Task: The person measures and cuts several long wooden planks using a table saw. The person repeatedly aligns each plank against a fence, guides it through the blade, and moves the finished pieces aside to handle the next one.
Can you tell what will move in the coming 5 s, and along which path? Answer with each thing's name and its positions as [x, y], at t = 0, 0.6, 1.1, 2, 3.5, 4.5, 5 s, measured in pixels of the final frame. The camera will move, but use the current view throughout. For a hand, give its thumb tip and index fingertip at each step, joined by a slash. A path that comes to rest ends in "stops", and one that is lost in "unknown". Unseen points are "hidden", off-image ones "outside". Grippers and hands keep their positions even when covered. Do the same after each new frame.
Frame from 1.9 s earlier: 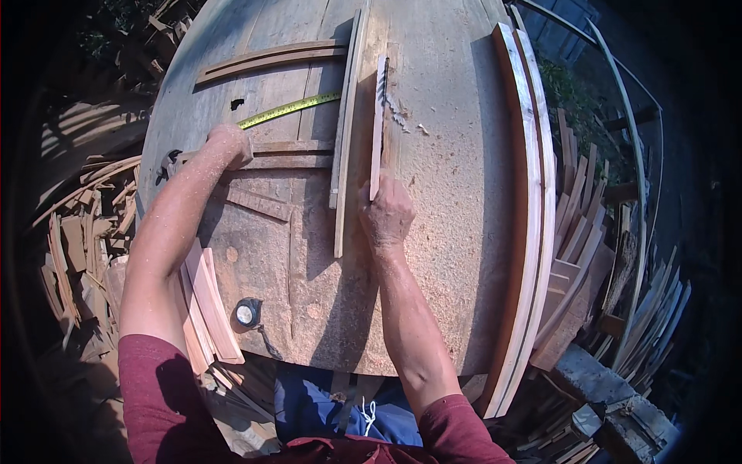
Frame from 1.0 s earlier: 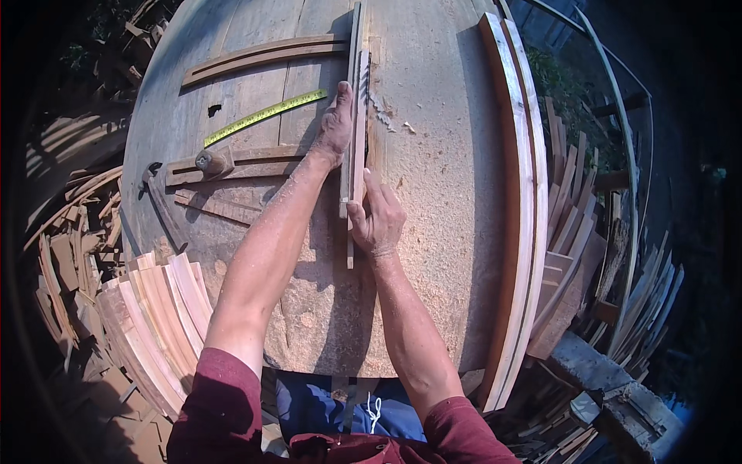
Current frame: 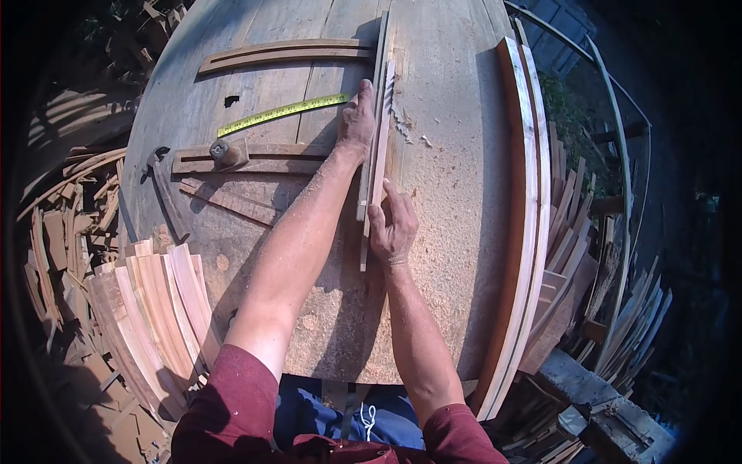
short pale pink board: [384, 132] [381, 124] [381, 123] [381, 123] [381, 123] [390, 118] [354, 279]
wooden clamp block with bolt: [228, 153] [228, 153] [228, 153] [225, 151] [242, 152] [216, 163] [216, 163]
left hand: [373, 81]/[387, 109] [374, 109]/[363, 95] [368, 114]/[364, 99] [234, 143]/[222, 135] [354, 182]/[337, 143] [337, 174]/[323, 142] [365, 274]/[329, 231]
right hand: [371, 203]/[389, 181] [372, 197]/[385, 175] [367, 201]/[385, 176] [386, 197]/[402, 176] [229, 167]/[233, 166] [358, 149]/[394, 143] [347, 338]/[356, 340]

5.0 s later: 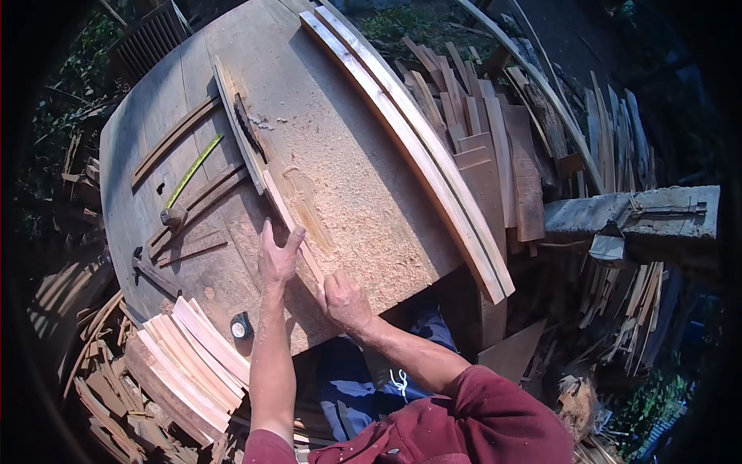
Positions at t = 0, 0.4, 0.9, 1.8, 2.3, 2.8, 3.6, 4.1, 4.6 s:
short pale pink board: [296, 238] [255, 310] [266, 295] stops
long pale wooden plank: [415, 145] [415, 145] [401, 161] [412, 213] [407, 416] [266, 443] [391, 316] [367, 302] [362, 293]
left hand: [301, 230]/[265, 219] [243, 289]/[199, 299] [480, 249]/[443, 271] [474, 356]/[446, 357] outside [450, 460]/outside [476, 421]/[469, 421] [453, 417]/[447, 419] [449, 416]/[437, 420]
right hand: [319, 287]/[329, 286] [581, 268]/[609, 251] [608, 269]/[617, 255] [326, 291]/[305, 266] [432, 426]/[396, 450] unknown

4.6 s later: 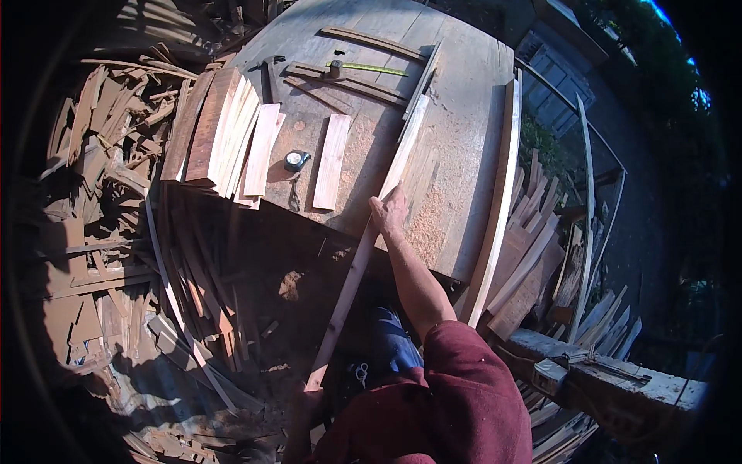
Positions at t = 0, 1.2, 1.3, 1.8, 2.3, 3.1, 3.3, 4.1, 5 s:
long pale wooden plank: [371, 235] [377, 214] [378, 211] [382, 198] [387, 190] [390, 176] [393, 166] [400, 147] [412, 130]
left hand: [323, 390]/[307, 386] [323, 364]/[316, 364] [325, 356]/[318, 363] [324, 347]/[311, 354] [332, 337]/[320, 340] [337, 315]/[330, 316] [337, 313]/[333, 308] [349, 287]/[341, 280] [370, 248]/[363, 233]
right hand: [375, 199]/[406, 181] [386, 175]/[413, 158] [387, 173]/[415, 158] [391, 161]/[413, 149] [392, 156]/[415, 146] [376, 195]/[403, 179] [379, 190]/[405, 174] [386, 165]/[412, 151] [388, 150]/[412, 140]

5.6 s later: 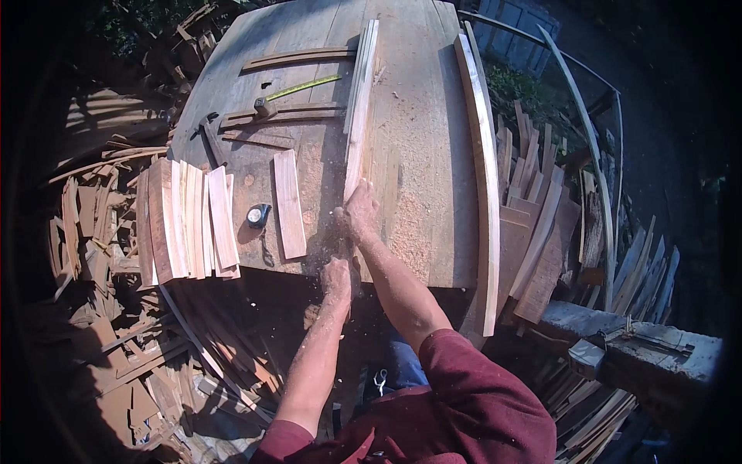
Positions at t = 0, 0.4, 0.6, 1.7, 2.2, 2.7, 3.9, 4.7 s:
long pale wooden plank: [356, 133] [350, 119] [366, 120] [362, 112] [363, 106] [364, 100] [365, 99] [362, 93]
left hand: [341, 262]/[341, 268] [337, 250]/[335, 256] [351, 244]/[347, 248] [351, 206]/[342, 173] [352, 194]/[341, 161] [355, 182]/[343, 151] [332, 222]/[337, 198] [332, 203]/[338, 184]
right hand: [339, 211]/[367, 181] [333, 199]/[361, 170] [340, 192]/[368, 165] [343, 284]/[353, 241] [352, 257]/[346, 233] [353, 243]/[345, 218] [353, 219]/[345, 196] [348, 203]/[354, 176]

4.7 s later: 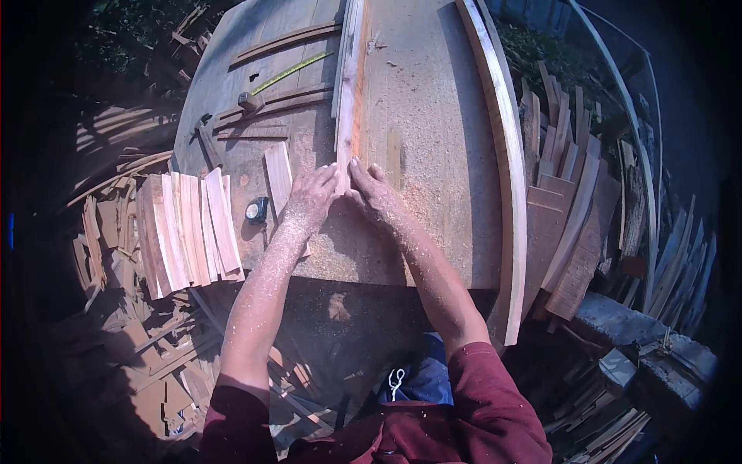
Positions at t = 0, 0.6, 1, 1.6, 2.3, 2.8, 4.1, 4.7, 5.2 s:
long pale wooden plank: [351, 67] [351, 68] [350, 64] [352, 62] [352, 61] [352, 53] [355, 50] [355, 47] [358, 38]
left hand: [333, 196]/[337, 173] [333, 184]/[337, 163] [334, 174]/[336, 154] [335, 163]/[338, 143] [336, 149]/[339, 136] [338, 146]/[339, 136] [343, 126]/[341, 117] [345, 119]/[344, 110] [347, 111]/[345, 106]
right hand: [351, 194]/[355, 162] [351, 183]/[355, 152] [352, 171]/[356, 144] [353, 162]/[358, 133] [353, 149]/[359, 124] [353, 147]/[360, 120] [363, 131]/[361, 108] [365, 123]/[364, 101] [368, 116]/[367, 94]

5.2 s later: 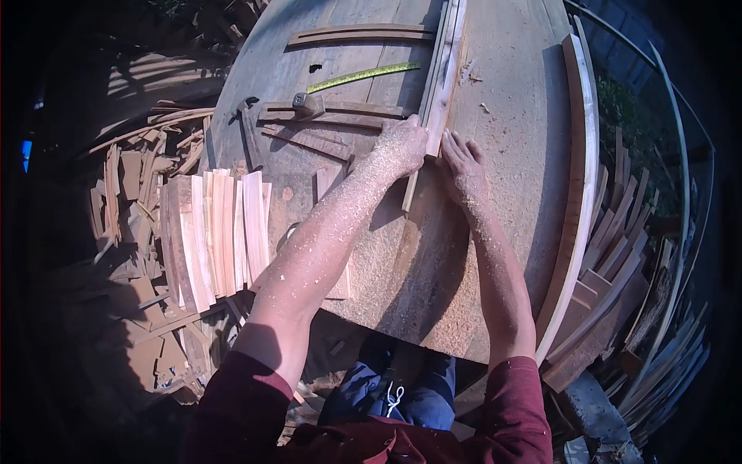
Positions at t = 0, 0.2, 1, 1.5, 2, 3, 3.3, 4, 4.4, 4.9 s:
long pale wooden plank: [450, 63] [446, 58] [429, 56] [454, 51] [441, 53] [437, 52] [450, 44] [451, 26] [438, 14] [442, 41]
short brown stick with saw marks: [305, 142] [305, 142] [290, 149] [302, 144] [290, 188] [314, 155] stops
left hand: [419, 148]/[416, 138] [416, 148]/[415, 141] [321, 137]/[297, 145] [318, 146]/[321, 147] [300, 213]/[298, 212] [410, 147]/[418, 137] [418, 141]/[420, 133] [412, 117]/[418, 110] [402, 123]/[408, 115] [419, 135]/[422, 130]
right hand: [439, 160]/[444, 134] [433, 160]/[444, 134] [430, 153]/[436, 134] [439, 151]/[446, 133] [438, 150]/[443, 132] [424, 147]/[433, 127] [457, 237]/[471, 213] unknown

